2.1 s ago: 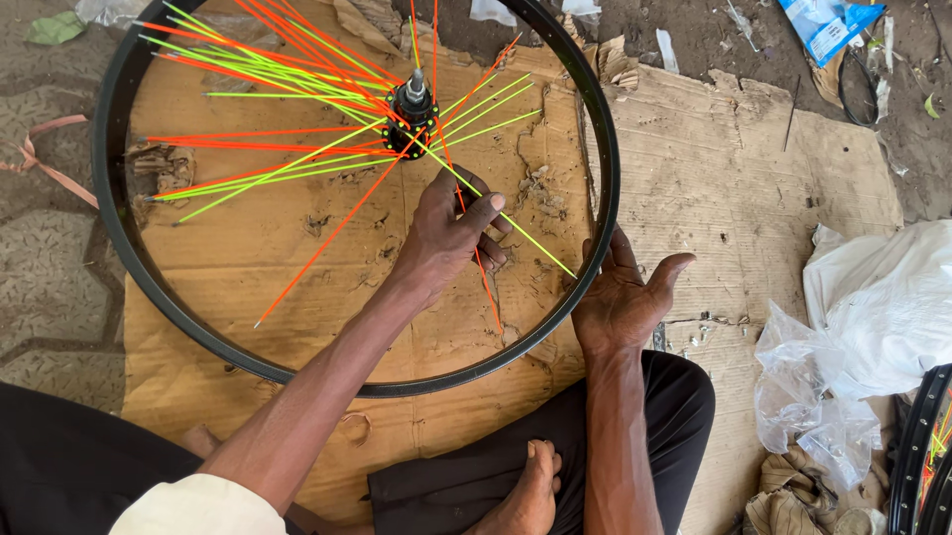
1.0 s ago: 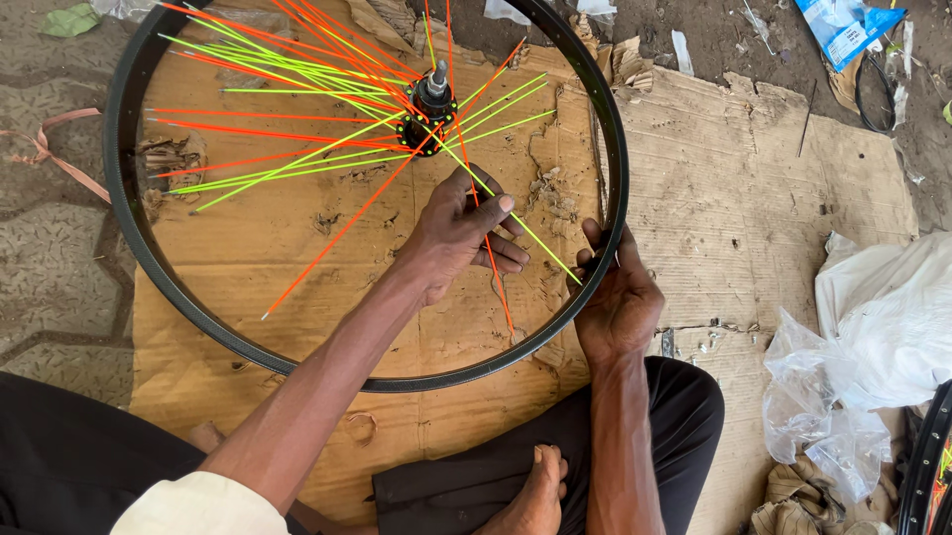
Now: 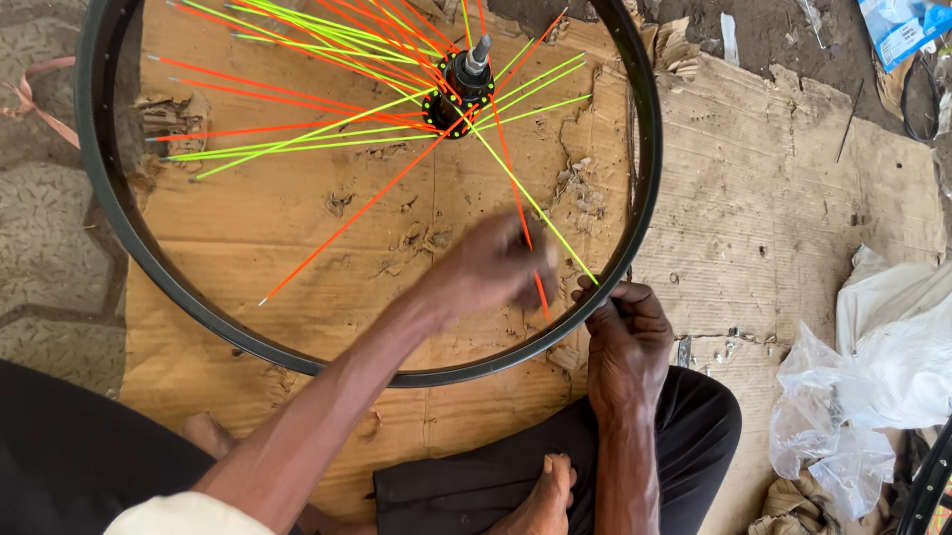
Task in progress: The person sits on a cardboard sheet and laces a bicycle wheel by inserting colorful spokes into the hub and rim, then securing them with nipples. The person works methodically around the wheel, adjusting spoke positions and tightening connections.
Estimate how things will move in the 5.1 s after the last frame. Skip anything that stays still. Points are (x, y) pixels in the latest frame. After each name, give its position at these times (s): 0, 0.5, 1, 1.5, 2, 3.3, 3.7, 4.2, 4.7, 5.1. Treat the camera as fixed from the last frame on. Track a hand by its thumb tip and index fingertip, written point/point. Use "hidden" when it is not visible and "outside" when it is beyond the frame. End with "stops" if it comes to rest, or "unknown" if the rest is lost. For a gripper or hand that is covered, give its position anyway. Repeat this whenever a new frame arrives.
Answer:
black bicycle rim: (367, 126) (359, 122) (364, 119) (366, 91) (358, 93) (351, 103) stops
black hub with orange and yellow spokes: (460, 94) (457, 90) (458, 98) (442, 81) (453, 77) (461, 75) stops
handful of small silver spoke nipples: hidden hidden hidden hidden hidden (786, 386) (747, 354) (695, 313) (639, 268) hidden
left hand: (550, 252)/(539, 258) (557, 270)/(539, 275) (569, 289)/(559, 288) (559, 234)/(548, 229) (550, 221)/(546, 221) (553, 236)/(548, 230) stops
right hand: (598, 297)/(605, 287) (620, 283)/(625, 275) (616, 269)/(623, 254) (756, 348)/(770, 331) (692, 415)/(701, 390) (808, 394)/(801, 373) (646, 243)/(649, 233) (645, 246)/(650, 236) (699, 230)/(642, 218) (675, 241)/(639, 232)

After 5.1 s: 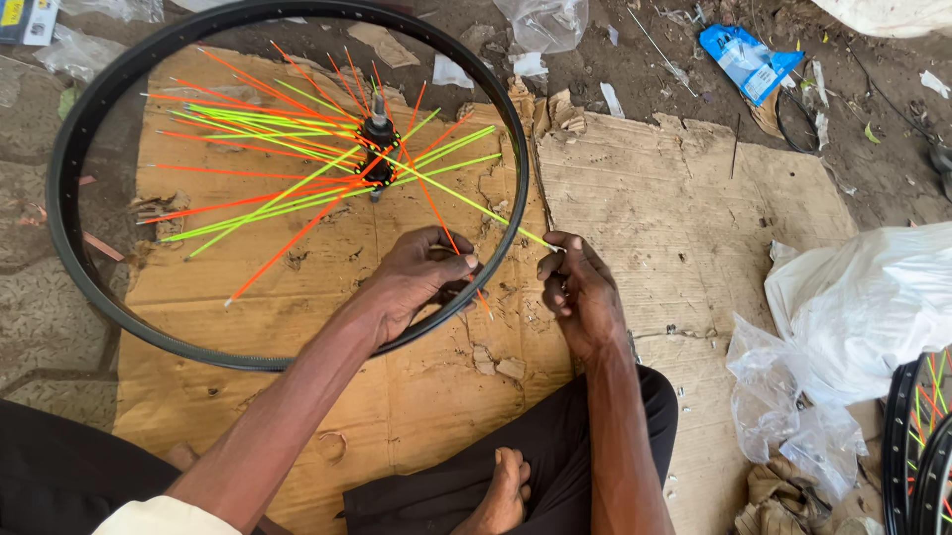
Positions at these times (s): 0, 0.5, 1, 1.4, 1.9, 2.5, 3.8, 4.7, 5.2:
black bicycle rim: (289, 184) (304, 195) (302, 191) (304, 194) (305, 191) (305, 193) (339, 201) (335, 202) (332, 216)
left hand: (475, 261)/(470, 255) (504, 243)/(496, 241) (506, 239)/(498, 235) (507, 239)/(499, 235) (507, 241)/(499, 236) (506, 240)/(496, 237) (378, 176)/(357, 166) (474, 265)/(466, 271) (490, 252)/(486, 256)
right hand: (579, 245)/(553, 246) (557, 304)/(561, 305) (543, 292)/(543, 282) (540, 292)/(542, 281) (540, 282)/(537, 272) (558, 273)/(529, 274) (509, 300)/(524, 253) (523, 285)/(528, 246) (556, 264)/(541, 252)

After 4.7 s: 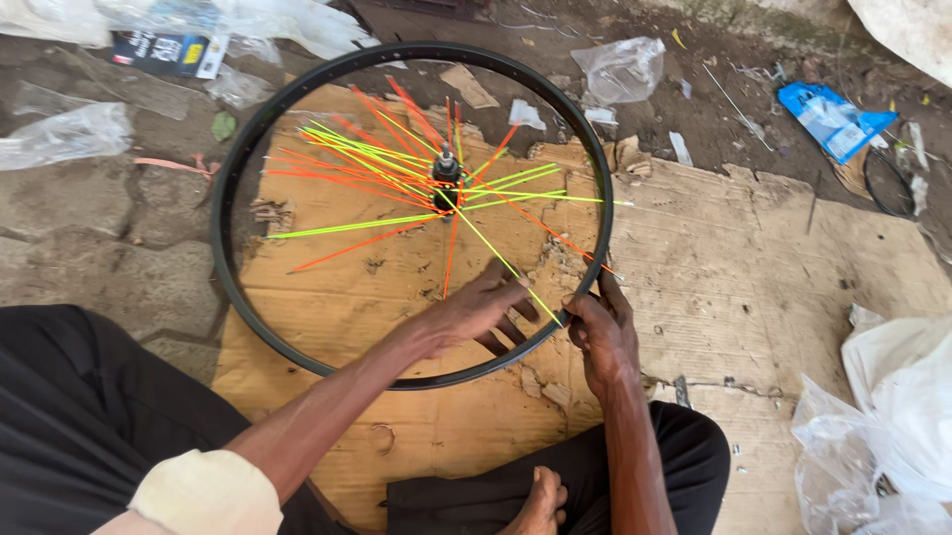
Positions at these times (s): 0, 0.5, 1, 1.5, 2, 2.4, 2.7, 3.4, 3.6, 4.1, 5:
black bicycle rim: (412, 215) (408, 229) (407, 226) (411, 227) (407, 227) (407, 226) (407, 224) (391, 222) (393, 222) (389, 225) (411, 226)
left hand: (528, 278)/(520, 285) (543, 269)/(539, 274) (550, 261)/(543, 258) (553, 256)/(544, 260) (557, 252)/(549, 258) (554, 254)/(546, 259) (567, 259)/(562, 265) (567, 265)/(558, 279) (568, 266)/(560, 279) (563, 265)/(555, 284) (569, 273)/(559, 281)
right hand: (572, 302)/(579, 269) (606, 288)/(592, 277) (615, 310)/(607, 302) (610, 299)/(600, 305) (600, 303)/(597, 301) (597, 305)/(594, 303) (604, 301)/(602, 294) (599, 305)/(599, 298) (599, 291)/(590, 289) (591, 298)/(590, 291) (612, 306)/(610, 293)

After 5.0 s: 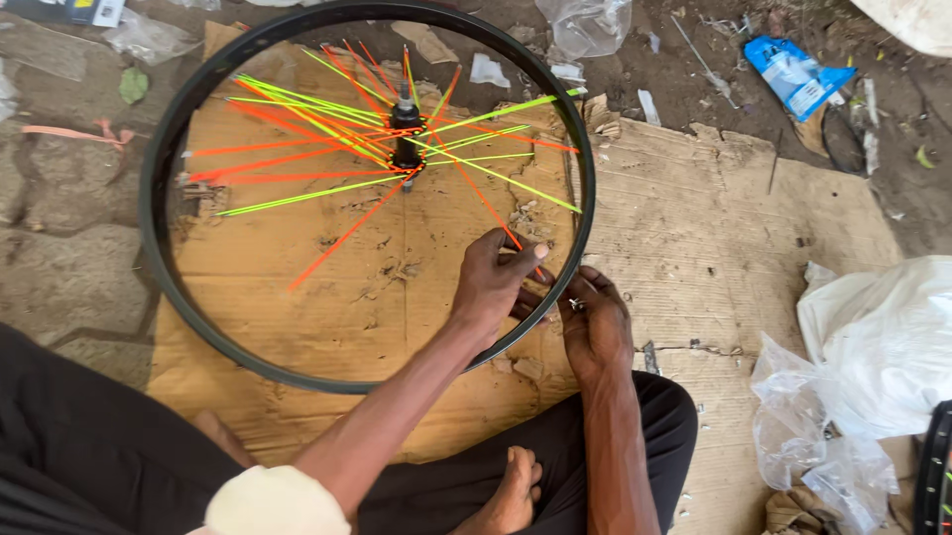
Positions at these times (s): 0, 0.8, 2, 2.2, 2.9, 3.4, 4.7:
black bicycle rim: (367, 195) (356, 199) (347, 192) (345, 194) (343, 193) (363, 192) (389, 203)
black hub with orange and yellow spokes: (406, 138) (404, 133) (415, 138) (414, 139) (414, 136) (426, 127) (409, 144)
left hand: (542, 247)/(531, 256) (542, 221)/(526, 236) (552, 237)/(536, 248) (552, 238)/(536, 248) (547, 240)/(533, 250) (533, 222)/(518, 232) (509, 175)/(476, 163)
right hand: (585, 280)/(582, 266) (586, 272)/(578, 269) (572, 280)/(573, 268) (571, 280)/(573, 268) (588, 260)/(561, 259) (542, 272)/(538, 267) (575, 263)/(571, 241)

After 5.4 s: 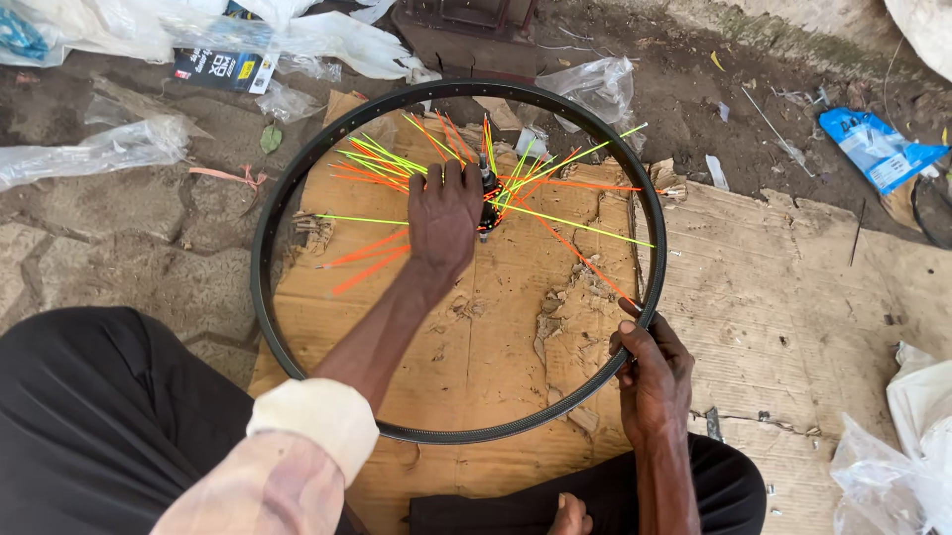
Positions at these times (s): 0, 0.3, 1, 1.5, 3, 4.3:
black bicycle rim: (458, 260) (459, 250) (458, 253) (459, 250) (434, 253) (429, 250)
left hand: (467, 197)/(467, 181) (452, 215)/(467, 187) (494, 223)/(498, 229) (480, 224)/(476, 240) (596, 287)/(588, 294) (607, 293)/(597, 303)
right hand: (623, 328)/(621, 306) (623, 325)/(619, 303) (623, 320)/(619, 299) (625, 319)/(621, 297) (659, 337)/(654, 322) (646, 328)/(646, 328)

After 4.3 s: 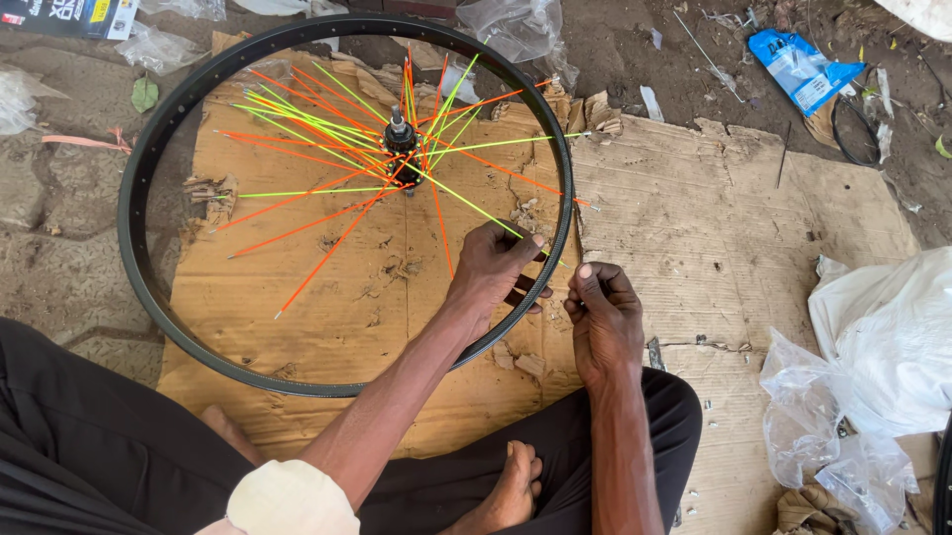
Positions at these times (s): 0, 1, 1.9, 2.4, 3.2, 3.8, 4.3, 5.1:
black bicycle rim: (347, 205) (348, 203) (343, 205) (346, 207) (358, 203) (366, 197) (364, 192) (350, 190)
left hand: (542, 236)/(534, 248) (542, 238)/(535, 251) (536, 237)/(531, 251) (486, 252)/(467, 212) (543, 242)/(530, 249) (537, 239)/(526, 248) (547, 249)/(538, 258) (542, 241)/(533, 253)
right hand: (583, 269)/(583, 269) (578, 262)/(567, 259) (578, 255)/(568, 253) (574, 250)/(559, 258) (592, 269)/(589, 260) (589, 257)/(581, 254) (590, 259)/(583, 257) (563, 278)/(566, 269)

